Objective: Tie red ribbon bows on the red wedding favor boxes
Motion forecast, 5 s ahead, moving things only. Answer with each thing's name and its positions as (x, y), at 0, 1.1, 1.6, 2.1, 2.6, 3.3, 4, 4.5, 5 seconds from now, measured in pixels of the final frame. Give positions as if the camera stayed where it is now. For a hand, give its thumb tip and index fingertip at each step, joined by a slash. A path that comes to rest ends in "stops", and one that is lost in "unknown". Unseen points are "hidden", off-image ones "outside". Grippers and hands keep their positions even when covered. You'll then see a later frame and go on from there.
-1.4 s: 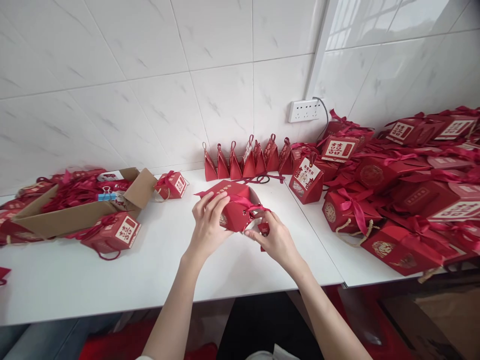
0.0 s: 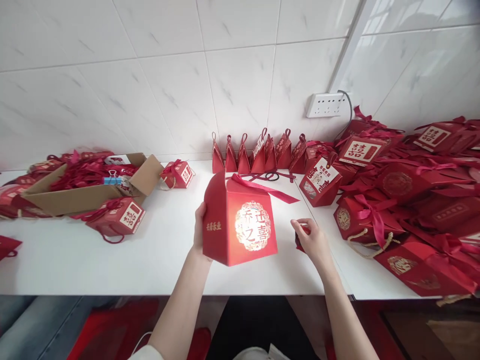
red favor box with ribbon and gold emblem: (239, 220) (248, 201) (251, 215) (262, 235) (259, 210) (248, 200) (246, 221) (253, 227) (244, 224)
red and black wrapped candy: hidden hidden hidden hidden hidden hidden (271, 227) (265, 224) (296, 214)
right hand: (292, 219)/(295, 225) (305, 244)/(287, 172) unknown

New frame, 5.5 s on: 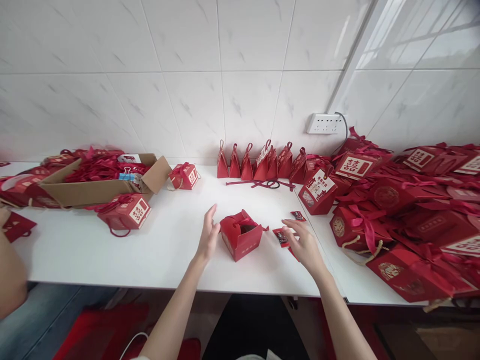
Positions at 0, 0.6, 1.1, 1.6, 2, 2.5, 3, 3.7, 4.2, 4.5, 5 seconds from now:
red favor box with ribbon and gold emblem: (241, 235) (243, 244) (247, 243) (253, 236) (257, 232) (253, 227) (250, 231) (255, 235) (259, 241) stops
small dark red wrapped candy: (298, 216) (298, 216) (298, 216) (298, 216) (286, 218) (276, 228) hidden hidden hidden hidden hidden
red and black wrapped candy: (283, 235) (287, 246) stops
left hand: (222, 222)/(220, 208) (243, 238)/(244, 236) (238, 223)/(239, 232) (251, 228)/(243, 205) (260, 237)/(246, 208) (249, 223)/(245, 204) (253, 224)/(254, 211) (247, 229)/(250, 228) (257, 239)/(258, 236) (253, 231)/(256, 227) (251, 234)/(253, 233)
right hand: (283, 229)/(279, 224) (254, 238)/(253, 230) (255, 238)/(260, 232) (276, 235)/(286, 223) (283, 224)/(291, 209) (271, 233)/(273, 218) (257, 223)/(252, 216) (262, 219)/(259, 221) (264, 219)/(260, 221) (262, 224)/(262, 221) (264, 226)/(260, 224)

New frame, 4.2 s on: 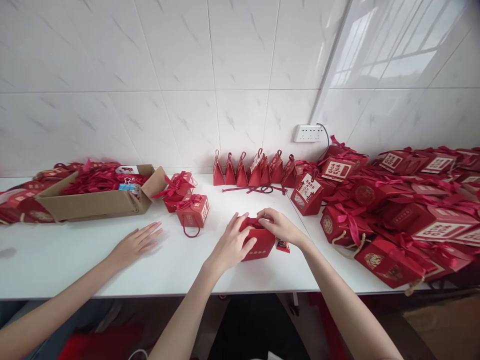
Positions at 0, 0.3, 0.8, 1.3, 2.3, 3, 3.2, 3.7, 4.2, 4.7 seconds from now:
red favor box with ribbon and gold emblem: (257, 240) (257, 238) (258, 241) (257, 238) (255, 237) (250, 232) stops
red and black wrapped candy: hidden hidden hidden hidden hidden hidden (295, 243) (262, 252) (249, 260) (224, 241)
red and black wrapped candy: (283, 244) (283, 244) (283, 244) (283, 244) (283, 244) (282, 244) (296, 249) (275, 265) (283, 263) (283, 240)
left hand: (255, 238)/(256, 236) (251, 230)/(253, 228) (249, 234)/(251, 233) (250, 235)/(250, 230) (243, 232)/(243, 217) (273, 271)/(278, 263) (278, 260)/(277, 252) (269, 248)/(267, 253) (253, 254)/(255, 251) (221, 233)/(219, 222)
right hand: (260, 219)/(257, 221) (259, 224)/(259, 222) (261, 226)/(257, 225) (260, 224)/(258, 224) (268, 226)/(265, 212) (280, 244)/(278, 240) (288, 244)/(285, 239) (272, 269)/(266, 258) (271, 263)/(271, 255) (278, 237)/(276, 226)

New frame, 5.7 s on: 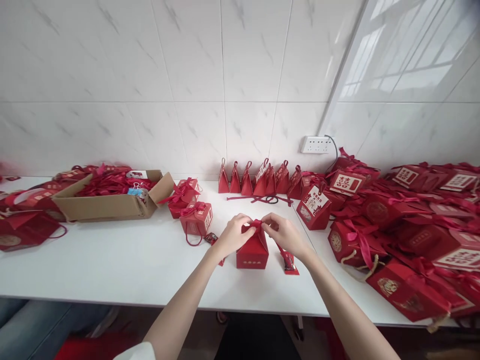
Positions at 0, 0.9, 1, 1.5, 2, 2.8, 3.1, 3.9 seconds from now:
red favor box with ribbon and gold emblem: (252, 247) (253, 240) (253, 239) (253, 241) (253, 237) (251, 241) (247, 241) (241, 245)
left hand: (254, 224)/(256, 225) (251, 218)/(250, 219) (250, 219)/(250, 220) (248, 231)/(244, 228) (253, 250)/(251, 259) (221, 263)/(215, 269) (207, 237)/(196, 244) (240, 192)/(243, 186)
right hand: (264, 222)/(262, 224) (264, 228)/(263, 232) (265, 219)/(264, 224) (258, 218)/(255, 219) (260, 212)/(257, 214) (277, 212)/(273, 215) (291, 226)/(291, 229) (251, 186)/(254, 191)

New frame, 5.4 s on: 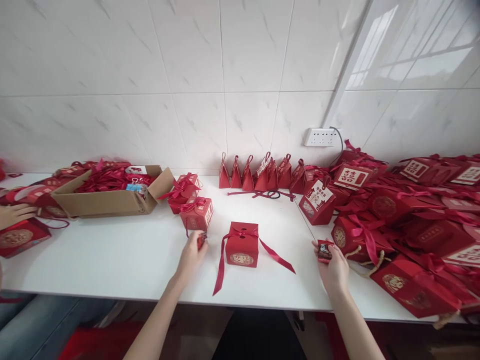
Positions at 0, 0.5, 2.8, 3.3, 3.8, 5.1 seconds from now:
small dark red wrapped candy: (201, 240) (235, 241) hidden hidden hidden hidden
red and black wrapped candy: hidden (241, 253) (93, 256) (115, 246) (165, 263) hidden
red and black wrapped candy: (324, 250) (286, 242) hidden hidden hidden hidden
left hand: (208, 244)/(207, 239) (242, 243)/(236, 241) (111, 247)/(102, 251) unknown
right hand: (326, 244)/(327, 243) (285, 243)/(291, 242) unknown

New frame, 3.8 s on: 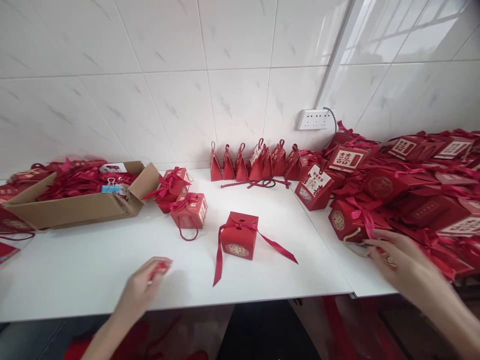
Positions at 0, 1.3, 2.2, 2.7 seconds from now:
red favor box with ribbon and gold emblem: (240, 235) (248, 244) stops
red and black wrapped candy: (159, 268) hidden hidden (153, 216)
left hand: (162, 266)/(167, 267) (226, 239)/(220, 250) (208, 240)/(215, 238) (159, 215)/(152, 213)
right hand: (368, 246)/(362, 243) (251, 231)/(253, 238) (251, 237)/(253, 227) (284, 253)/(283, 250)

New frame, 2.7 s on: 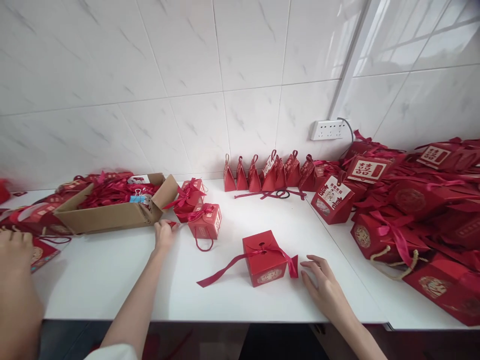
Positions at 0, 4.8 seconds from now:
left hand: (177, 224)/(171, 222) (242, 248)/(240, 266)
right hand: (303, 270)/(301, 266) (342, 330)/(334, 336)

